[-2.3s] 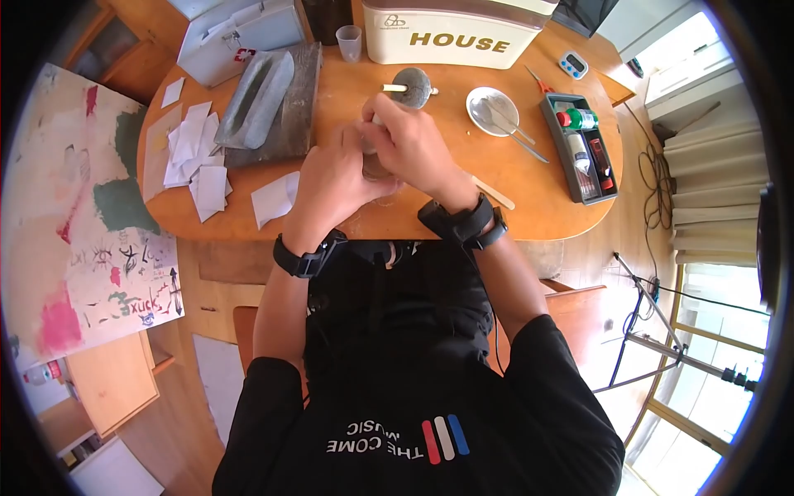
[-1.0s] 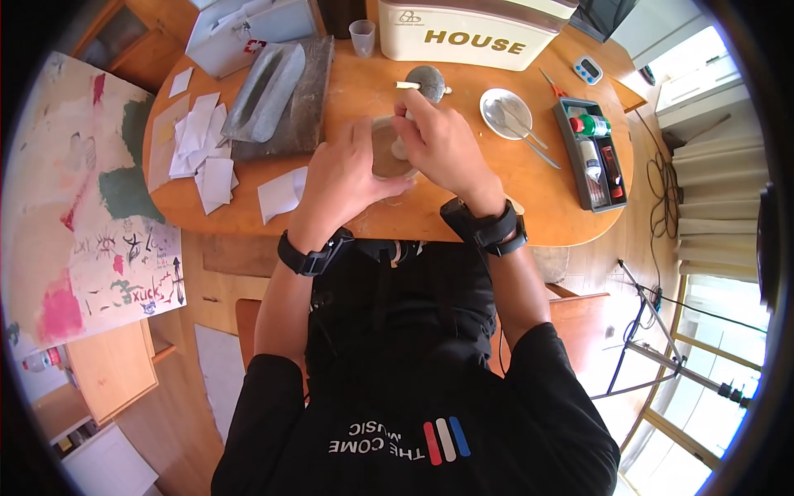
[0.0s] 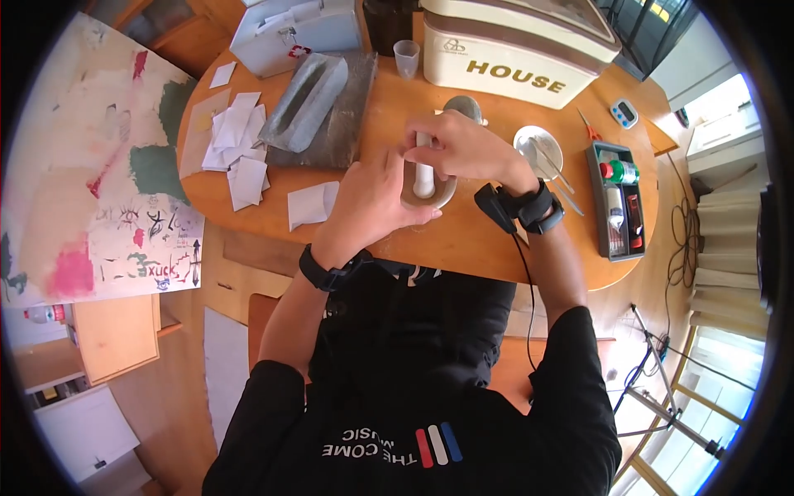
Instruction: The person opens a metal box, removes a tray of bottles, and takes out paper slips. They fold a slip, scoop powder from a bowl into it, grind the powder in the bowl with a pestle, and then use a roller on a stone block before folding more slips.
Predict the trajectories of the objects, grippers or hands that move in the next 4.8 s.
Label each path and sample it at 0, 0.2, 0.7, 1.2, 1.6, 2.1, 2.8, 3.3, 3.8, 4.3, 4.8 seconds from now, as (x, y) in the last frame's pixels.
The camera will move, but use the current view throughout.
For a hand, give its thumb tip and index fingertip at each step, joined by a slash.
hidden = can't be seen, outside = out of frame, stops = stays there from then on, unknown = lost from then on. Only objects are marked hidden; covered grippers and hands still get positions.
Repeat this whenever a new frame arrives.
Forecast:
white ceramic mortar bowl: (426, 182) (427, 182) (427, 183) (424, 184) (423, 185) (424, 184) (428, 178) (444, 159) stops
white pestle: (424, 167) (418, 159) (415, 162) (412, 170) (419, 181) (417, 180) (436, 164) (451, 149) (457, 152) (446, 148) (442, 139)
left hand: (428, 214)/(406, 157) (430, 213)/(412, 153) (428, 213)/(412, 149) (430, 214)/(412, 153) (432, 213)/(413, 149) (428, 212)/(415, 152) (431, 210)/(417, 147) (450, 189)/(435, 133) stops
right hand: (409, 156)/(414, 152) (409, 153)/(413, 150) (417, 156)/(414, 149) (417, 162)/(423, 153) (417, 176)/(419, 165) (418, 175)/(421, 170) (443, 148)/(443, 144) (459, 136)/(458, 131) (460, 141)/(459, 138) (457, 137)/(456, 134) (458, 130)/(453, 127)

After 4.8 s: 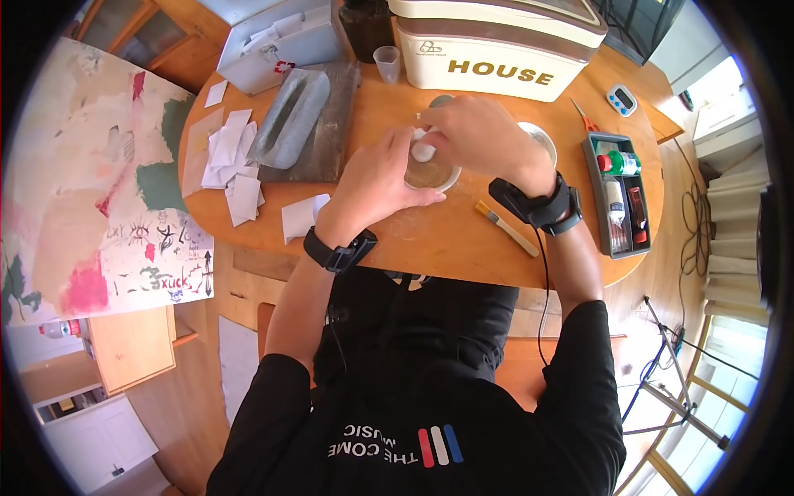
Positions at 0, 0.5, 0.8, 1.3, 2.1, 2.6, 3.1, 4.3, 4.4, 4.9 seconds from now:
white pestle: (423, 145) (431, 149) (416, 154) (429, 152) (523, 164) (549, 155) (550, 152) (541, 156) stops
metal spoon: (534, 161) (534, 161) (534, 161) (534, 161) (534, 161) (534, 161) (534, 161) (534, 161) (534, 161) (533, 180)
right hand: (438, 135)/(434, 132) (441, 138)/(435, 136) (426, 147)/(423, 140) (436, 146)/(434, 141) (538, 177)/(537, 159) (564, 171)/(567, 154) (564, 161)/(565, 146) (567, 190)/(565, 186) (565, 195)/(559, 190) (563, 194)/(553, 183)

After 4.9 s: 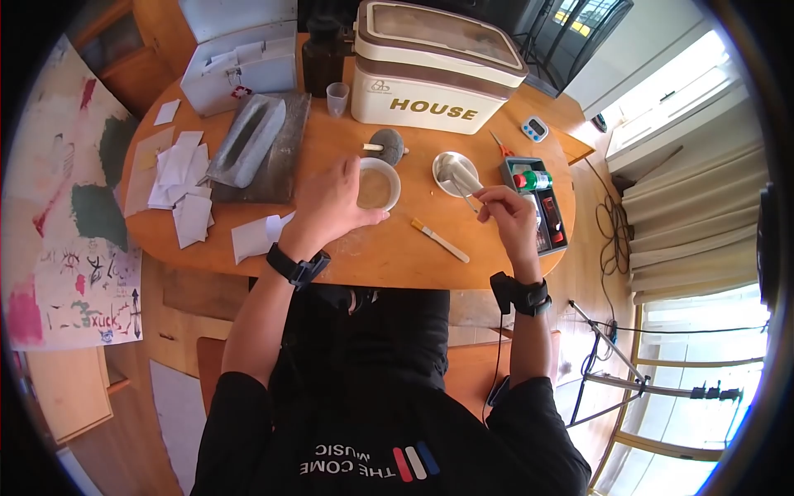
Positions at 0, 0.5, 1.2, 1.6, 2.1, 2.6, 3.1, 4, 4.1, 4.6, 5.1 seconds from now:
metal spoon: (464, 193) (459, 180) (377, 193) (377, 208) (374, 210) (384, 203) (389, 197) (391, 197) (394, 185) (392, 196) (393, 195)
right hand: (488, 204)/(479, 197) (464, 178)/(460, 168) (393, 202)/(389, 192) (405, 212)/(402, 204) (401, 214)/(399, 207) (401, 210)/(400, 202) (399, 201)/(399, 193) (407, 203)/(406, 197) (411, 192)/(409, 188) (409, 188)/(402, 191) (425, 190)/(416, 191)

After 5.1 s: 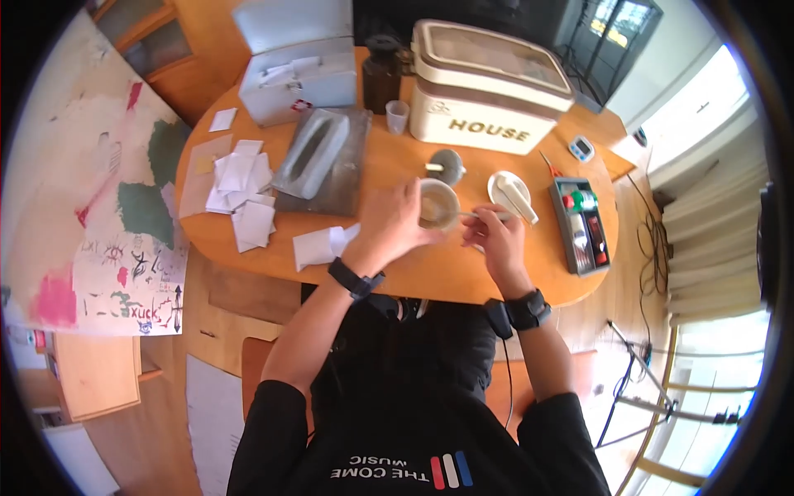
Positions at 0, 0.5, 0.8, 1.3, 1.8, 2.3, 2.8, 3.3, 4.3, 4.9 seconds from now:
metal spoon: (458, 215) (442, 177) (436, 176) (289, 143) (195, 159) (164, 156) (337, 100) (499, 184) (419, 193) (419, 193)
stone roller wheel with wooden axle: (445, 166) (445, 166) (445, 166) (445, 166) (445, 166) (445, 166) (445, 166) (445, 166) (436, 158) (425, 143)
left hand: (440, 234)/(418, 184) (318, 182)/(282, 154) (328, 179)/(298, 170) (328, 191)/(283, 155) (324, 194)/(292, 153) (323, 192)/(294, 152) (329, 193)/(299, 155) (346, 189)/(306, 165) (332, 199)/(301, 157) (335, 195)/(301, 161)
right hand: (483, 209)/(474, 210) (504, 181)/(496, 179) (490, 177)/(480, 176) (388, 134)/(379, 139) (322, 140)/(325, 136) (309, 155)/(304, 149) (474, 147)/(470, 155) (485, 193)/(491, 194) (454, 165)/(456, 165) (446, 149)/(444, 150)

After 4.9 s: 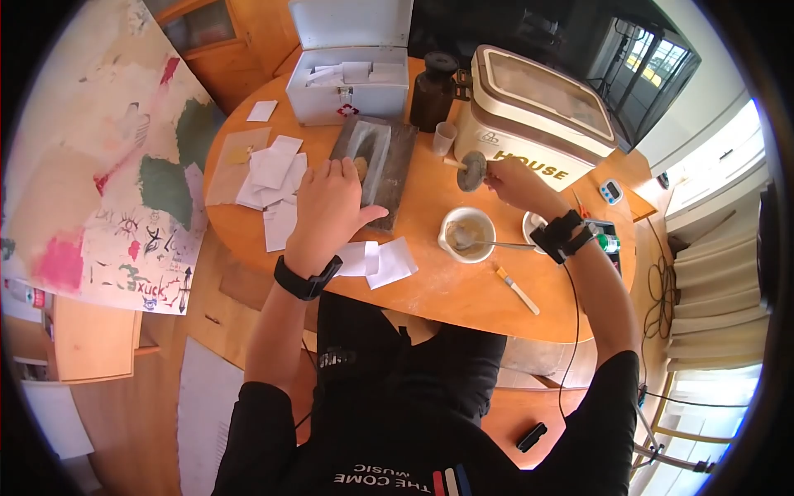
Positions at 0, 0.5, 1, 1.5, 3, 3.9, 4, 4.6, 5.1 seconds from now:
stone roller wheel with wooden axle: (471, 171) (384, 155) (356, 161) (358, 158) (358, 164) (364, 149) (364, 150) (363, 152) (362, 141)
left hand: (377, 211)/(348, 171) (358, 138)/(354, 137) (338, 160)/(346, 152) (342, 159)/(346, 154) (347, 145)/(324, 166) (356, 128)/(336, 144) (357, 128)/(337, 145) (355, 130)/(337, 148) (354, 121)/(340, 136)
right hand: (490, 180)/(487, 179) (408, 163)/(408, 162) (382, 167)/(384, 162) (379, 166)/(395, 165) (392, 185)/(392, 172) (397, 167)/(399, 161) (396, 167)/(398, 162) (397, 170)/(398, 161) (394, 161)/(397, 150)

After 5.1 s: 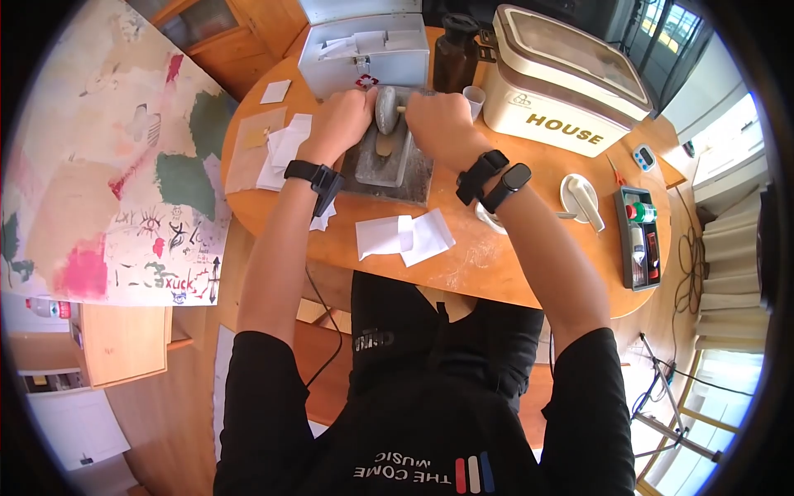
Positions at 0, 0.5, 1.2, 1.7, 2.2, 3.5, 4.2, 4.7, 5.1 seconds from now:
stone roller wheel with wooden axle: (386, 110) (390, 115) (384, 122) (384, 132) (383, 131) (388, 115) (381, 139) (384, 133) (387, 116)
left hand: (374, 90)/(361, 107) (379, 94)/(363, 115) (372, 103)/(358, 127) (370, 114)/(355, 139) (368, 114)/(355, 138) (376, 94)/(361, 115) (367, 119)/(350, 142) (371, 114)/(358, 132) (379, 94)/(364, 112)
right hand: (421, 129)/(424, 118) (427, 135)/(427, 125) (413, 132)/(417, 137) (413, 148)/(417, 152) (414, 145)/(417, 147) (423, 128)/(424, 124) (417, 152)/(419, 148) (421, 152)/(424, 142) (427, 138)/(426, 128)

